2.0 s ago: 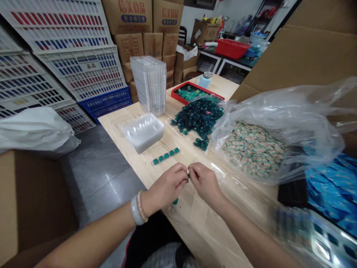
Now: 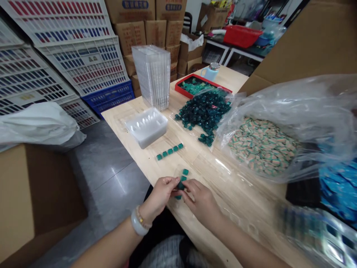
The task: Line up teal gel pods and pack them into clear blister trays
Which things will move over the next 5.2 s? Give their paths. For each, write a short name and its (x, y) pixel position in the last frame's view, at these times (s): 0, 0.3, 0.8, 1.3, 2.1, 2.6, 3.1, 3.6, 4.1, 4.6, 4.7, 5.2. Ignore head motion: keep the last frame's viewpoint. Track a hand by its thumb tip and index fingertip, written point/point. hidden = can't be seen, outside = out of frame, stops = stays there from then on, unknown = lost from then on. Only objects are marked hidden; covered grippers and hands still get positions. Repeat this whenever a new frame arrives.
teal gel pod: hidden hidden hidden hidden (191, 179) (177, 195) (177, 190) (173, 199) (170, 197) (170, 193) (170, 192) (169, 198)
teal gel pod: hidden hidden hidden hidden hidden hidden hidden hidden hidden (155, 192) (154, 192) (197, 162)
left hand: (182, 177)/(183, 187) (172, 199)/(179, 182) (182, 193)/(187, 178) (194, 126)/(195, 125) (193, 176)/(192, 186) (169, 195)/(174, 195) (178, 195)/(179, 195) (178, 204)/(175, 207) (174, 203)/(169, 204) (160, 186)/(165, 186) (157, 186)/(164, 185) (197, 161)/(203, 159)
right hand: (184, 190)/(181, 185) (185, 189)/(181, 187) (205, 158)/(201, 157) (208, 133)/(205, 131) (193, 185)/(188, 175) (178, 203)/(174, 196) (179, 198)/(175, 189) (175, 205)/(170, 197) (174, 205)/(168, 197) (175, 199)/(171, 196) (173, 199)/(172, 196) (196, 165)/(192, 158)

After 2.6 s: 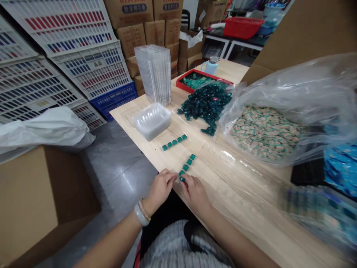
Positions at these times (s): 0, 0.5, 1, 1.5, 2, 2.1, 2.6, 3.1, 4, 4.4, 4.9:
teal gel pod: (182, 179) (182, 174) (178, 180) (176, 179) (176, 179) (176, 178) (175, 183) stops
teal gel pod: hidden hidden hidden hidden (163, 175) (162, 174) (198, 147) (221, 107) (206, 142) (203, 140) (200, 138)
left hand: (175, 178)/(180, 178) (183, 176)/(184, 177) (183, 182)/(181, 186) (180, 182)/(175, 184) (166, 170)/(171, 170) (164, 170)/(170, 169) (198, 145)/(204, 142) (222, 107)/(224, 107) (210, 122)/(212, 121) (210, 127)/(213, 124) (199, 126)/(199, 125)
right hand: (184, 184)/(180, 179) (184, 180)/(180, 172) (180, 183)/(176, 177) (179, 184)/(174, 177) (181, 183)/(177, 181) (179, 183)/(178, 181) (198, 150)/(194, 145) (219, 108)/(222, 109) (211, 143)/(209, 145) (207, 140)/(204, 142) (202, 139)/(201, 140)

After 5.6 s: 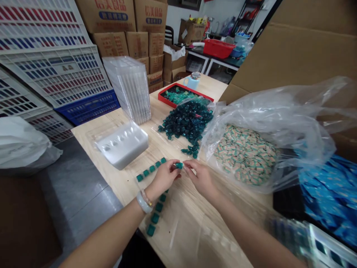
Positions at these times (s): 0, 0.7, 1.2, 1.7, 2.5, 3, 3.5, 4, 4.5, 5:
teal gel pod: (179, 165) (196, 185) (197, 186) (184, 168) (186, 169) stops
teal gel pod: hidden hidden hidden hidden (194, 148) (194, 154) (198, 162) (193, 175) stops
left hand: (182, 170)/(182, 164) (199, 188)/(202, 183) (200, 185)/(198, 192) (179, 170)/(184, 165) (195, 147)/(197, 148) (195, 154)/(197, 152) (198, 163)/(199, 168) (191, 192)/(193, 194) (192, 194)/(192, 194) (191, 196)/(192, 196)
right hand: (185, 168)/(181, 164) (201, 184)/(201, 185) (200, 192)/(197, 187) (185, 170)/(184, 170) (199, 152)/(196, 147) (206, 152)/(205, 149) (200, 165)/(197, 161) (192, 176)/(190, 177) (192, 175)/(189, 174) (194, 175)/(189, 172)

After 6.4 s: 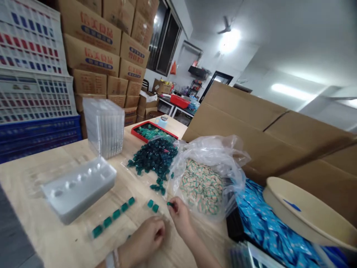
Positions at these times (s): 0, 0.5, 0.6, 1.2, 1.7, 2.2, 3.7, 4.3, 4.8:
teal gel pod: (170, 204) (183, 209) (188, 207) (171, 224) (166, 210) (163, 210) hidden (163, 211) (163, 211)
teal gel pod: hidden hidden hidden hidden hidden hidden (179, 205) (178, 236) (175, 221)
left hand: (157, 235)/(163, 237) (170, 133)/(170, 127) (177, 144)/(176, 137) (174, 224)/(171, 228) (158, 197)/(160, 212) (165, 147)/(165, 140) (179, 203)/(177, 202) (182, 235)/(179, 236) (174, 220)/(173, 227)
right hand: (170, 208)/(169, 205) (181, 215)/(184, 213) (185, 209)/(188, 209) (171, 227)/(173, 226) (168, 215)/(164, 212) (166, 214)/(163, 206) (180, 207)/(178, 202) (180, 243)/(175, 233) (177, 224)/(175, 221)

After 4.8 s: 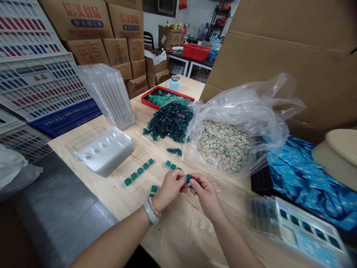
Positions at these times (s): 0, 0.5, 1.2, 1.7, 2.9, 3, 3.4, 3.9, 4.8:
teal gel pod: hidden hidden (196, 189) (196, 204) (189, 203) (190, 201) (191, 176) stops
left hand: (188, 177)/(187, 182) (176, 174)/(179, 171) (199, 195)/(198, 188) (199, 212)/(193, 205) (195, 207)/(187, 212) (194, 200)/(189, 210) (184, 177)/(186, 173) (182, 176)/(184, 173) (182, 176)/(182, 174)
right hand: (191, 180)/(189, 178) (184, 175)/(183, 176) (200, 193)/(199, 189) (201, 209)/(200, 208) (197, 206)/(197, 206) (194, 209)/(193, 199) (193, 178)/(188, 177) (192, 181)/(190, 178) (187, 180)/(186, 175)

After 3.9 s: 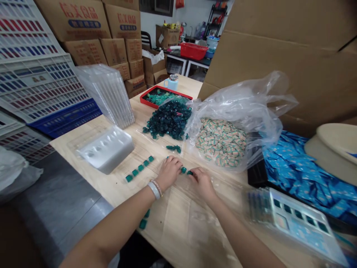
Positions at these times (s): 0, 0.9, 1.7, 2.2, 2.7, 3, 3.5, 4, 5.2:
teal gel pod: hidden hidden hidden (177, 135) (179, 142) (196, 153) (217, 202) (212, 180) (221, 182)
teal gel pod: hidden hidden hidden hidden hidden hidden hidden (204, 189) (218, 192)
left hand: (182, 172)/(183, 168) (182, 172)/(181, 170) (172, 137)/(176, 134) (177, 134)/(178, 133) (178, 142)/(179, 141) (195, 153)/(194, 161) (205, 196)/(211, 197) (205, 181)/(210, 183) (222, 196)/(216, 191)
right hand: (191, 176)/(189, 173) (187, 176)/(186, 171) (183, 132)/(182, 131) (179, 135)/(179, 133) (180, 140)/(181, 139) (199, 154)/(198, 151) (221, 202)/(220, 199) (213, 183)/(208, 176) (219, 198)/(222, 198)

